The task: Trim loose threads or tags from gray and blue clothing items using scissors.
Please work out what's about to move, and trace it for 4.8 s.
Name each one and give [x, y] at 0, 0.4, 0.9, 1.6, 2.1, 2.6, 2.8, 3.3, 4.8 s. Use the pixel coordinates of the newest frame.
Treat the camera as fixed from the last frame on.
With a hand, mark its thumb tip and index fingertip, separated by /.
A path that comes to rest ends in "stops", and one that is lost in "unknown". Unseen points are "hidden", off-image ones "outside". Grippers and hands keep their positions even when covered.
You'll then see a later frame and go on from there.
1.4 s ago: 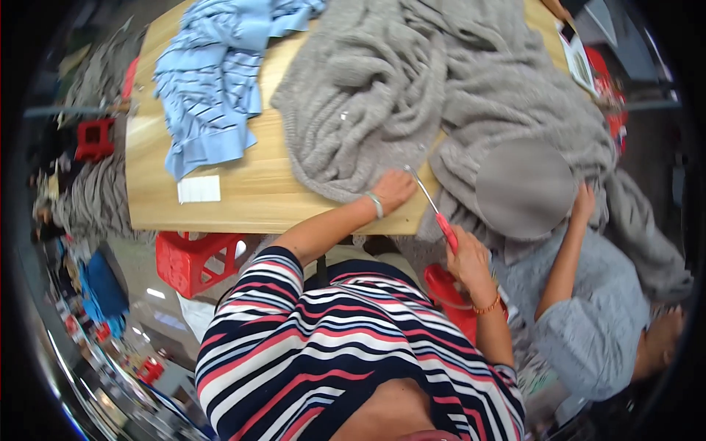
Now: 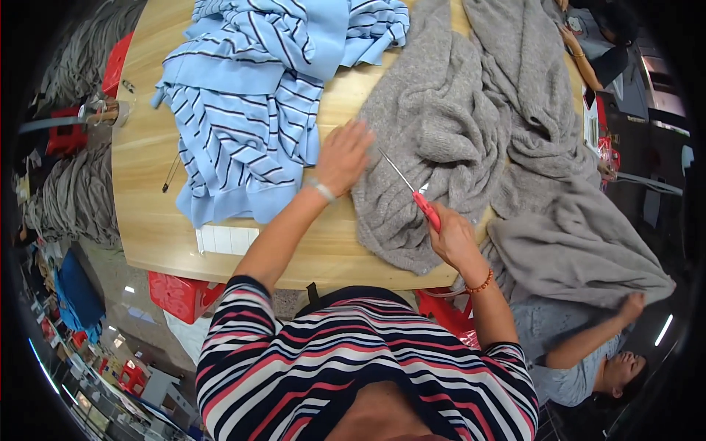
red-handled tool with long metal blade: [420, 200] [415, 189] [422, 183] [426, 183] [408, 210] [497, 233] [487, 264] [522, 285] [482, 304]
gray knit cardigan: [430, 149] [431, 147] [431, 147] [431, 147] [438, 153] [459, 161] [522, 189] [589, 249] [564, 227]
gray knit cardigan: hidden hidden hidden hidden hidden hidden hidden [576, 122] [494, 158]
left hand: [360, 157]/[366, 133] [377, 171]/[392, 147] [386, 159]/[391, 139] [396, 152]/[400, 128] [364, 151]/[365, 131] [432, 192]/[435, 165] [491, 197]/[501, 175] [598, 252]/[610, 226] [512, 149]/[496, 120]
right hand: [432, 221]/[431, 210] [423, 208]/[428, 203] [430, 205]/[433, 193] [433, 202]/[441, 195] [424, 233]/[425, 221] [495, 254]/[498, 245] [489, 278]/[491, 266] [520, 281]/[521, 275] [476, 307]/[486, 296]

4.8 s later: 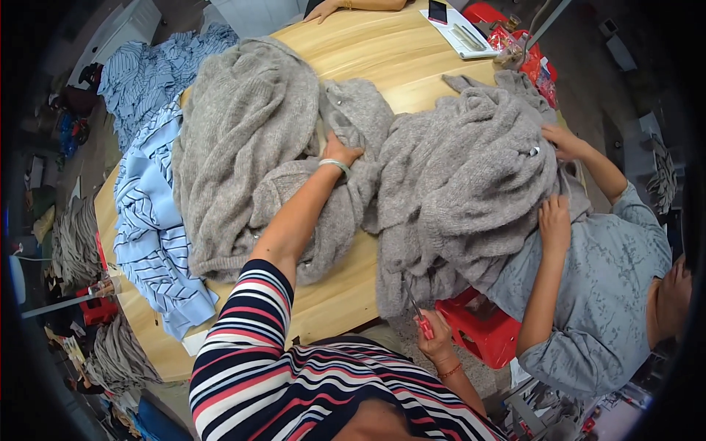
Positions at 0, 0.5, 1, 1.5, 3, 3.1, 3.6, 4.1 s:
red-handled tool with long metal blade: [422, 321] [426, 289] [360, 282] [251, 251] [287, 274] [311, 264] [332, 328] [343, 321]
gray knit cardigan: [314, 182] [243, 194] [258, 237] [253, 242] [267, 239] [254, 243] [246, 234] [260, 226]
left hand: [361, 146]/[332, 134] [137, 149]/[165, 119] [244, 280]/[222, 263] [237, 244]/[231, 230] [215, 232]/[211, 232] [242, 250]/[236, 248] [275, 255]/[277, 250] [214, 252]/[210, 244]
right hand: [419, 326]/[420, 311] [413, 291]/[412, 277] [365, 294]/[356, 275] [264, 269]/[258, 241] [303, 290]/[287, 268] [320, 284]/[307, 260] [346, 341]/[340, 322] [352, 335]/[345, 316]

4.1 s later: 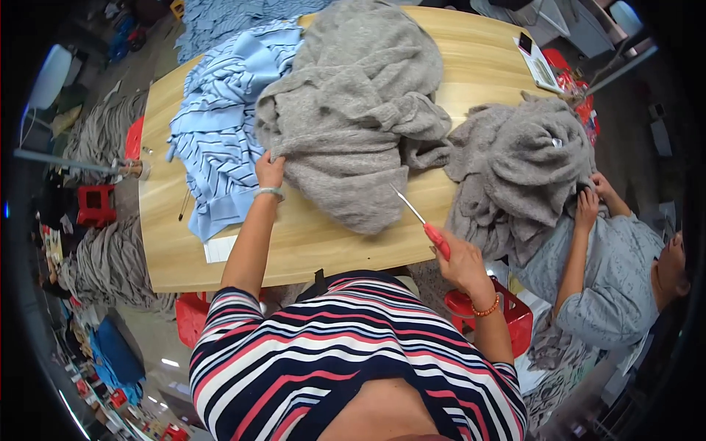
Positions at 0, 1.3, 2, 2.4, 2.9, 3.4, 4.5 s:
red-handled tool with long metal blade: [431, 233] [353, 270] [575, 188] [543, 200] [468, 185] [441, 192] [430, 147]
gray knit cardigan: [342, 149] [271, 270] [576, 157] [529, 161] stops
gray knit cardigan: hidden [364, 76] [364, 76] [364, 76] [356, 97] [361, 122] [349, 109]
left hand: [284, 160]/[279, 153] [144, 399]/[149, 407] [589, 159]/[603, 131] [529, 180]/[539, 161] [363, 134]/[357, 107] [380, 198]/[379, 171] [292, 119]/[292, 99]
right hand: [437, 248]/[434, 228] [353, 276]/[353, 259] [560, 192]/[564, 186] [533, 199]/[542, 185] [468, 201]/[473, 170] [440, 212]/[446, 183] [433, 157]/[433, 139]

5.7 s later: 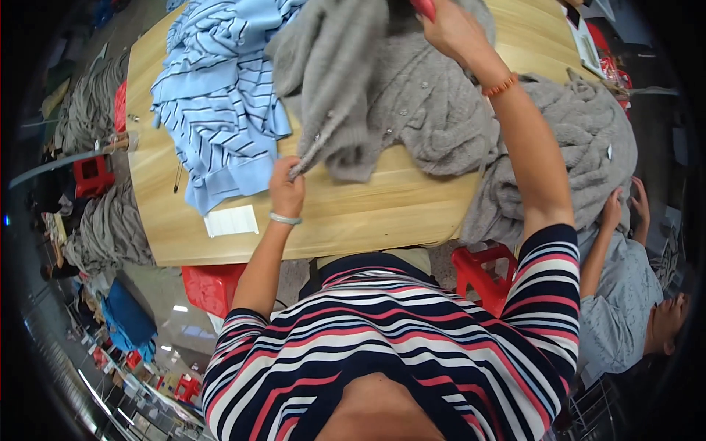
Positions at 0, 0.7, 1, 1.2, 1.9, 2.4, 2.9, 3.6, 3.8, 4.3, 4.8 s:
red-handled tool with long metal blade: [422, 7] [420, 144] [423, 156] [406, 198] [411, 182] [391, 194] [444, 187] [441, 192] [441, 187] [414, 184] [405, 198]
gray knit cardigan: [370, 83] [364, 81] [377, 89] [377, 89] [377, 89] [378, 86] [341, 79] [351, 77] [348, 76] [346, 82] [345, 87]
left hand: [299, 175]/[301, 162] [343, 145]/[346, 125] [359, 140]/[352, 111] [362, 151]/[355, 117] [363, 169]/[359, 139] [350, 147]/[351, 134] [189, 137]/[170, 137] [384, 134]/[371, 106] [383, 102]/[373, 78] [343, 93]/[347, 92] [336, 135]/[341, 129]
right hand: [425, 21]/[424, 9] [435, 164]/[427, 136] [435, 177]/[429, 153] [422, 212]/[418, 192] [420, 203]/[421, 183] [405, 208]/[406, 189] [448, 209]/[451, 186] [448, 211]/[450, 187] [447, 206]/[449, 181] [427, 205]/[425, 185] [419, 218]/[415, 192]

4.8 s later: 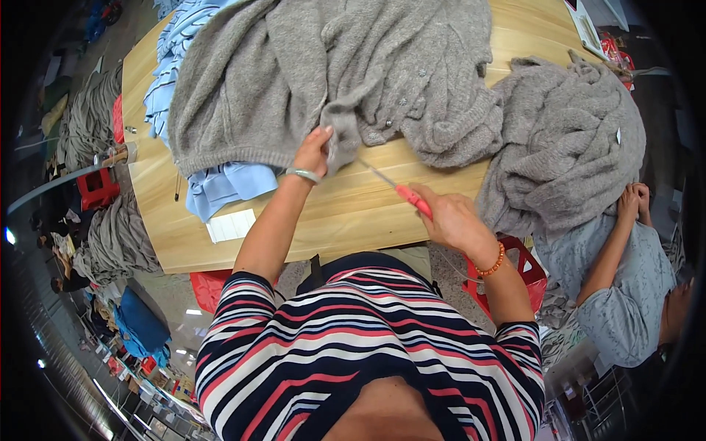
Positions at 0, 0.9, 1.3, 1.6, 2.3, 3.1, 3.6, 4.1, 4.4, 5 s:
red-handled tool with long metal blade: [406, 193] [397, 183] [413, 187] [379, 186] [487, 165] [587, 151] [463, 142] [501, 136] [495, 165] [476, 210]
gray knit cardigan: [336, 83] [323, 77] [315, 59] [340, 38] [620, 105] [568, 134] stops
gray knit cardigan: hidden hidden hidden hidden [546, 21] [390, 55] [378, 105] [381, 119] [391, 109] [384, 118]
left hand: [331, 132]/[336, 125] [334, 138]/[341, 137] [229, 148]/[236, 156] [234, 137]/[231, 137] [640, 202]/[653, 199] [390, 149]/[407, 126] [334, 162]/[331, 132] [372, 189]/[370, 158] [429, 216]/[442, 179] [353, 220]/[357, 208]
right hand: [422, 213]/[416, 186] [417, 199]/[407, 174] [425, 204]/[413, 178] [404, 201]/[390, 175] [622, 145]/[632, 138] [576, 163]/[590, 141] [468, 166]/[472, 129] [499, 160]/[504, 127] [490, 186]/[502, 155] [477, 231]/[488, 200]

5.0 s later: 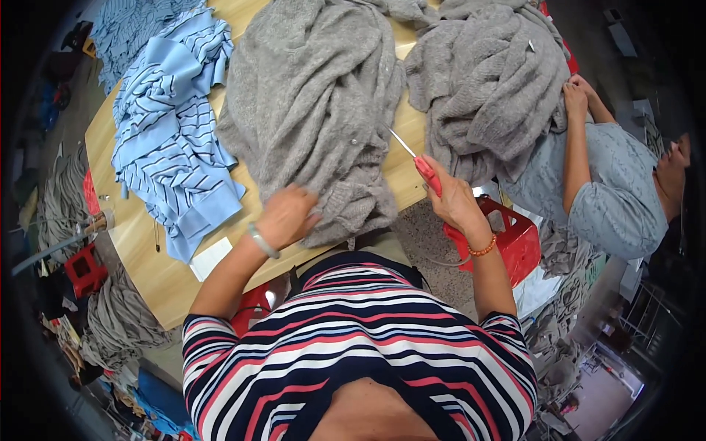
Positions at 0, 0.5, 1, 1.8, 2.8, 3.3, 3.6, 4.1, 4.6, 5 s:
red-handled tool with long metal blade: [422, 166] [409, 202] [390, 226] [431, 158] [491, 136] [447, 136] [420, 157] [396, 172] [380, 167] [387, 165]
gray knit cardigan: [314, 116] [315, 123] [322, 128] [313, 119] [329, 79] [316, 119] [314, 127] [312, 125] [305, 119] [300, 108]
left hand: [313, 213]/[314, 200] [349, 172]/[352, 146] [310, 194]/[312, 180] [331, 158]/[326, 153] [247, 9]/[266, 3] [308, 227]/[309, 225] [279, 182]/[255, 179] [293, 171]/[281, 161] [297, 177]/[289, 170] [279, 127]/[272, 119]
right hand: [431, 186]/[430, 154] [421, 223]/[411, 194] [407, 234]/[390, 212] [438, 180]/[423, 150] [482, 156]/[483, 130] [452, 157]/[444, 128] [433, 173]/[419, 148] [410, 186]/[395, 162] [399, 182]/[381, 158] [401, 178]/[385, 153]

